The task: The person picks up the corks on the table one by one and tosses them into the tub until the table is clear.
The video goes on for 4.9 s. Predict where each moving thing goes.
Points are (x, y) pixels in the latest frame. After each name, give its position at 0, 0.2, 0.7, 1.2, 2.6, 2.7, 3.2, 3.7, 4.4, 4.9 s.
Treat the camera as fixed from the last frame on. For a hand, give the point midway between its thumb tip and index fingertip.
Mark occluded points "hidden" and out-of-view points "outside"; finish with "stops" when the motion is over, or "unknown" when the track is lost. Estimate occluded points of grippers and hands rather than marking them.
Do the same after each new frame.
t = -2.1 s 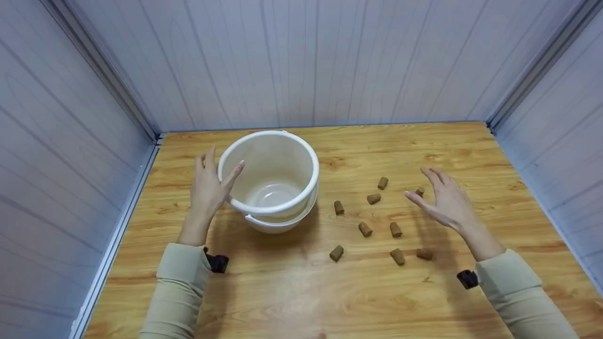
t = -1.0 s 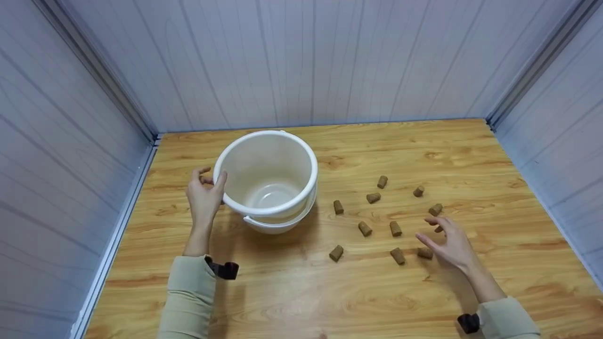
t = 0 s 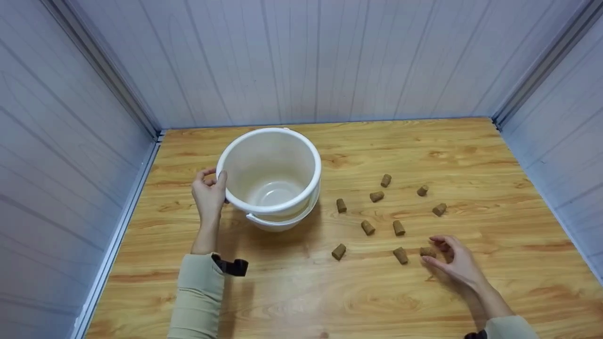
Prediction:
brown cork: (428, 251) (428, 251) (428, 252) (428, 251) (411, 232) (407, 229) (387, 215) (365, 198) (332, 176) (303, 166)
right hand: (424, 247) (423, 248) (423, 250) (423, 252) (406, 232) (402, 229) (382, 215) (361, 199) (327, 176) (298, 166)

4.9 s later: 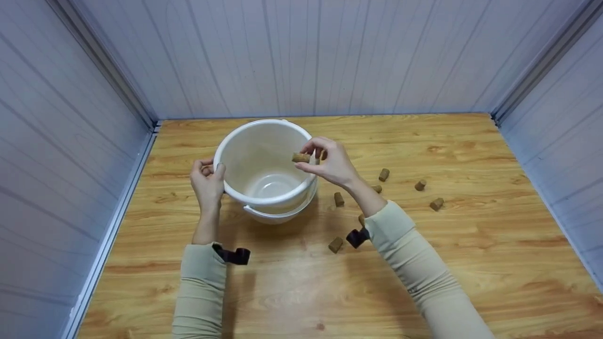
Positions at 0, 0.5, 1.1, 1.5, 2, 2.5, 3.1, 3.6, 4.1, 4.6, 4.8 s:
brown cork: (301, 157) (284, 160) (268, 179) stops
right hand: (296, 158) (280, 160) (286, 155) (299, 157) (317, 171) (327, 192) (331, 220) (335, 237) (334, 243) stops

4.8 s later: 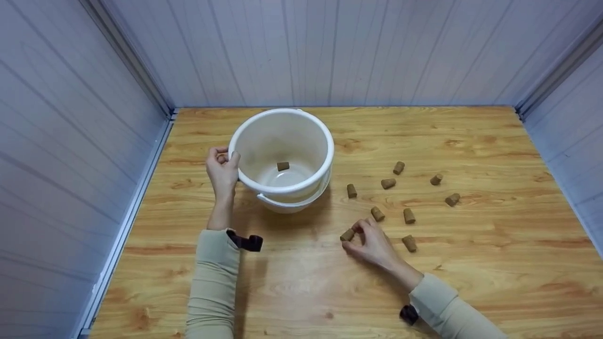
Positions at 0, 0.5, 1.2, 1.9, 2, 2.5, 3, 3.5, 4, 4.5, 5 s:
brown cork: (348, 235) (349, 235) (351, 219) (350, 194) (349, 191) (344, 175) (332, 161) (315, 147) (300, 139) (293, 139) (274, 178)
right hand: (345, 237) (346, 235) (350, 220) (349, 196) (348, 192) (343, 177) (331, 163) (313, 150) (299, 141) (291, 138) (293, 138)

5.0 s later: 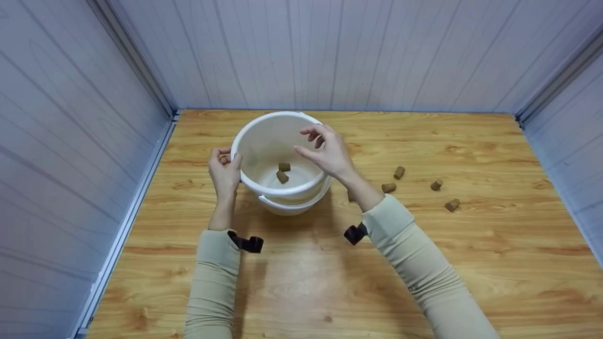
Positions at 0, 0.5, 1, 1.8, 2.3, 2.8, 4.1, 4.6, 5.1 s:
right hand: (296, 140) (308, 146) (323, 156) (350, 171) (361, 186) (367, 207) (399, 238) (405, 241) (405, 244)

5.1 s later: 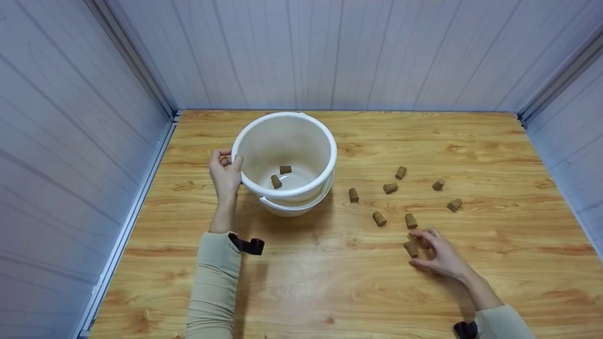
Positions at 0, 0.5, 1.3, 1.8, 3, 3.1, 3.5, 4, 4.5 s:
brown cork: (411, 249) (411, 248) (410, 247) (405, 245) (385, 211) (382, 207) (370, 197) (353, 179) (338, 160)
right hand: (407, 245) (406, 247) (405, 246) (401, 243) (379, 210) (376, 206) (364, 194) (348, 178) (332, 159)

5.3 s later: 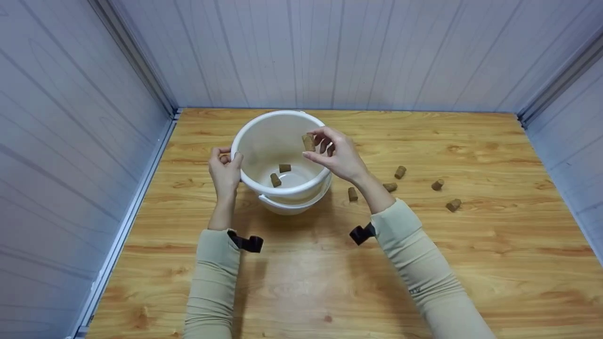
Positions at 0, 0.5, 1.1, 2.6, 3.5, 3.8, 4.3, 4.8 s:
right hand: (303, 143) (295, 140) (300, 139) (339, 158) (364, 182) (373, 187) (385, 192) (396, 200)

